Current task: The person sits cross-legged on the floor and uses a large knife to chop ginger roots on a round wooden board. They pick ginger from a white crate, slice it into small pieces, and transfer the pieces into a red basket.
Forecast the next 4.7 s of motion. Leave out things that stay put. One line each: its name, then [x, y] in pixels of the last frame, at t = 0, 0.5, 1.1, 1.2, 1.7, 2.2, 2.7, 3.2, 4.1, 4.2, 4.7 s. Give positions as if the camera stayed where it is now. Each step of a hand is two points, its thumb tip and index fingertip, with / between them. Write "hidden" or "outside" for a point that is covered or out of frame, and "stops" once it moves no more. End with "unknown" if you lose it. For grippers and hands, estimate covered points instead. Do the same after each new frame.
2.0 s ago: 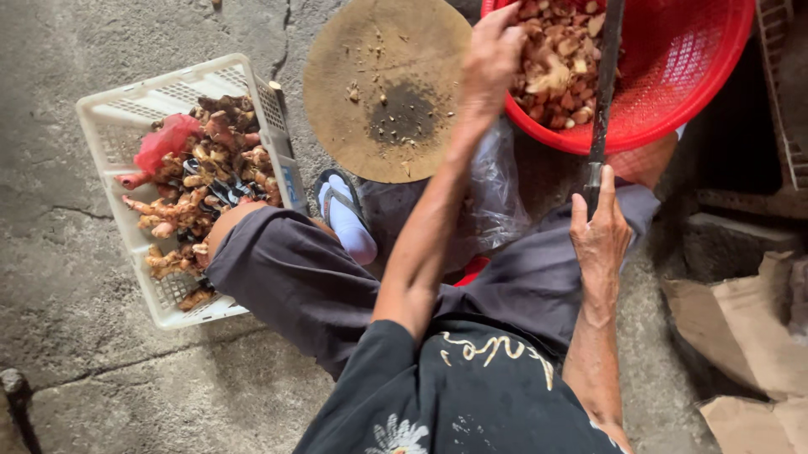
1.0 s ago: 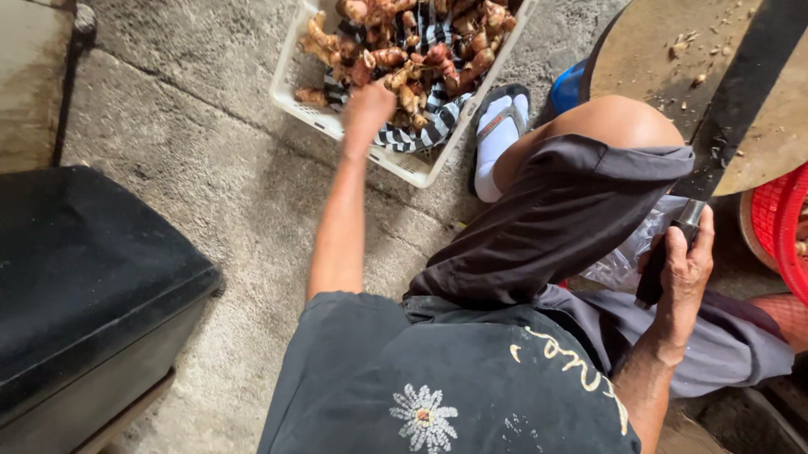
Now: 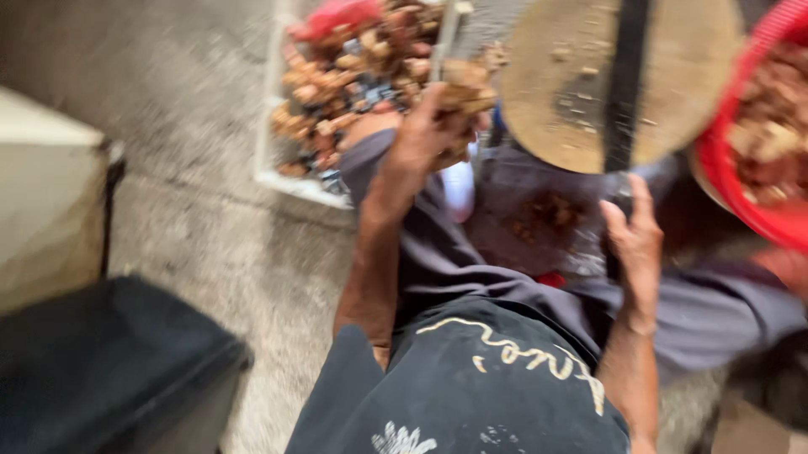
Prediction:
large knife: [622, 107] [653, 120] [657, 111] [621, 107] [659, 100] [620, 101] [801, 172] [671, 117] [591, 78] [614, 80] [601, 74]
yellowish knobby ginger root: [465, 93] [575, 127] [583, 127] [584, 126] [587, 119] [558, 102] [688, 121] [586, 107] [577, 101] [578, 106] [575, 108]
left hand: [450, 122]/[460, 98] [548, 146]/[547, 102] [559, 141]/[554, 125] [558, 135]/[555, 122] [561, 115]/[557, 107] [529, 104]/[529, 94] [657, 122]/[664, 107] [569, 116]/[563, 102] [566, 101]/[556, 87] [559, 108]/[552, 93] [553, 111]/[547, 96]
right hand: [606, 204]/[634, 177] [620, 207]/[668, 177] [629, 187]/[675, 153] [613, 189]/[640, 148] [641, 183]/[686, 148] [613, 184]/[647, 145] [708, 263]/[776, 236] [636, 215]/[687, 185] [595, 182]/[620, 141] [605, 180]/[639, 139] [599, 186]/[630, 145]

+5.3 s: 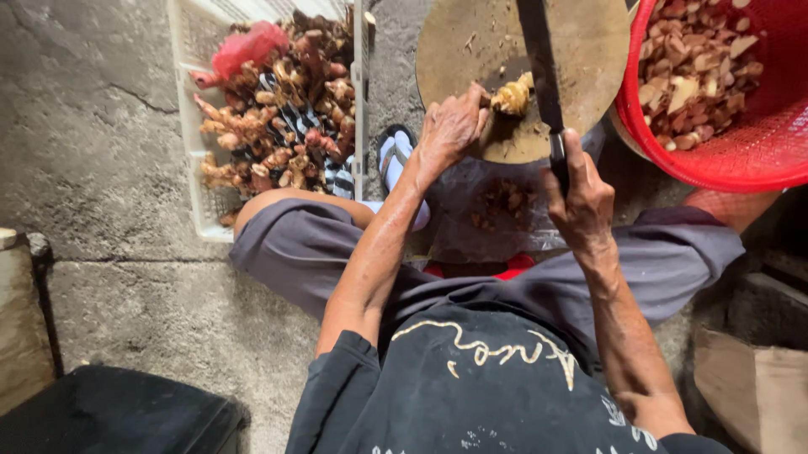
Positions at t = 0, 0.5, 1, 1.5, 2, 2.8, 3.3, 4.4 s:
large knife: [544, 76] [538, 71] [550, 73] [534, 77] [528, 78] [486, 82] [583, 105] [527, 142]
left hand: [486, 112]/[478, 100] [501, 113]/[494, 99] [498, 111]/[498, 87] [499, 105]/[491, 93] [494, 106]/[486, 96] [498, 107]/[481, 96] [512, 120]/[504, 88] [514, 46]/[519, 44]
right hand: [545, 170]/[571, 132] [549, 173]/[569, 134] [551, 165]/[580, 125] [543, 172]/[564, 131] [537, 178]/[560, 137] [510, 170]/[518, 131] [569, 210]/[599, 177] [519, 233]/[545, 197]

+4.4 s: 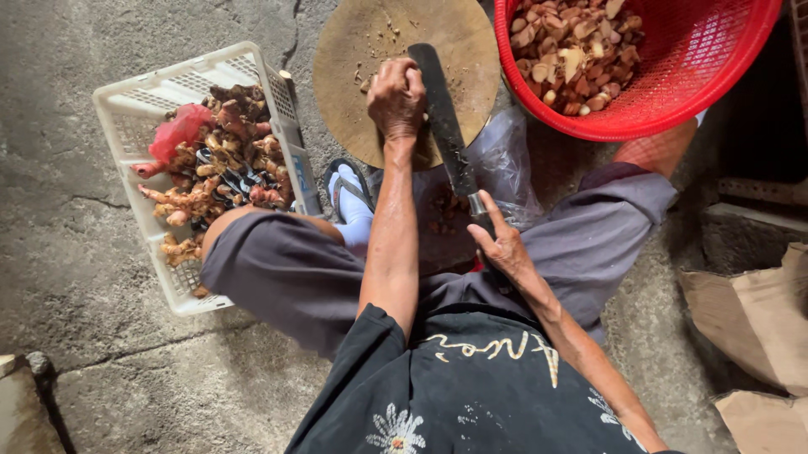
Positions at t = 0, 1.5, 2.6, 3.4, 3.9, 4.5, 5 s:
large knife: [452, 145] [471, 113] [469, 96] [456, 116] [438, 122] [439, 109] [458, 110]
reddish branched ginger root: hidden hidden [287, 95] [415, 122] [413, 126] [426, 150] [393, 133]
left hand: [408, 66]/[413, 62] [189, 212]/[191, 212] [234, 127]/[248, 117] [399, 153]/[383, 157] [405, 147]/[383, 142] [424, 167]/[408, 170] [400, 142]/[412, 140]
right hand: [472, 230]/[485, 190] [513, 195]/[518, 161] [497, 179]/[509, 141] [480, 188]/[490, 149] [471, 194]/[477, 156] [463, 183]/[475, 144] [482, 183]/[498, 143]

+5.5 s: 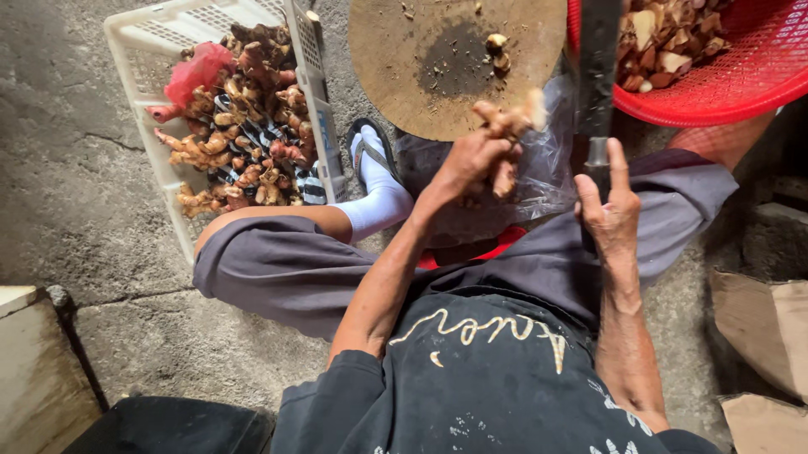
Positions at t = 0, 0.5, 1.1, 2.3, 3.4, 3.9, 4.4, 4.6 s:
large knife: [596, 88] [499, 52] [507, 44] [464, 53] [502, 43] [469, 52] [465, 56] [474, 54]
reddish branched ginger root: [508, 131] [458, 83] [467, 74] [451, 71] [452, 74] [444, 75] [444, 87] [450, 86]
left hand: [499, 141]/[507, 140] [449, 101]/[436, 102] [456, 92]/[442, 88] [454, 89]/[439, 87] [447, 101]/[441, 94] [434, 92]/[425, 74] [429, 113]/[413, 84] [435, 116]/[418, 87]
right hand: [580, 178]/[613, 139] [514, 141]/[536, 96] [515, 139]/[531, 93] [504, 147]/[512, 101] [499, 134]/[518, 89] [499, 142]/[508, 98] [507, 149]/[514, 105] [502, 147]/[516, 102]

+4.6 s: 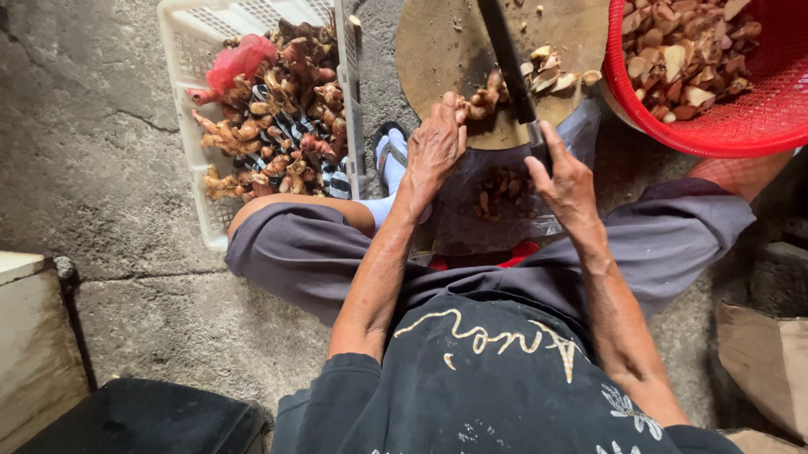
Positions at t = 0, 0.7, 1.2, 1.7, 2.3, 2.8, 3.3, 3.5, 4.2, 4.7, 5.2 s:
large knife: [511, 69] [488, 71] [495, 70] [499, 68] [508, 66] [491, 70] [500, 66] [515, 66] [510, 60] stops
left hand: [464, 125]/[452, 96] [459, 131]/[449, 95] [456, 133]/[444, 94] [463, 123]/[448, 86] [465, 114]/[454, 87] [469, 108]/[454, 81] [464, 111]/[458, 66] [463, 113]/[453, 77] [467, 115]/[464, 93] [469, 112]/[460, 89] [471, 109]/[463, 94]
right hand: [528, 160]/[547, 118] [521, 158]/[532, 115] [522, 160]/[535, 118] [523, 158]/[538, 116] [521, 158]/[533, 118] [510, 161]/[520, 119] [517, 145]/[532, 104] [530, 152]/[549, 110] [521, 154]/[535, 113] [527, 156]/[544, 115] [524, 156]/[538, 116]

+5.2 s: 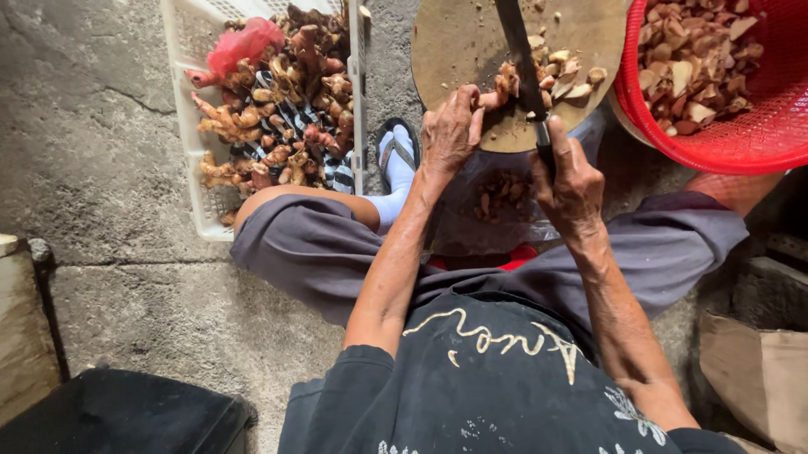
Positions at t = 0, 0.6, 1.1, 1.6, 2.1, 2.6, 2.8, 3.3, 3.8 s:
large knife: [524, 66] [476, 77] [505, 68] [490, 72] [480, 68] [601, 139] [578, 148] [535, 136] [678, 120]
pile of ginger slices: [550, 77] [550, 77] [550, 77] [550, 77] [550, 77] [565, 68] [566, 71] [552, 57] outside
left hand: [481, 111]/[474, 96] [481, 114]/[475, 94] [489, 103]/[485, 92] [489, 117]/[482, 100] [489, 117]/[480, 103] [551, 48]/outside [571, 55]/[568, 3] [554, 59]/[546, 23] [764, 18]/outside
right hand: [532, 162]/[550, 123] [513, 170]/[522, 132] [526, 156]/[541, 115] [518, 163]/[531, 124] [517, 169]/[528, 129] [584, 222]/[615, 192] [564, 229]/[590, 200] [531, 217]/[552, 182] [628, 212]/[670, 182]

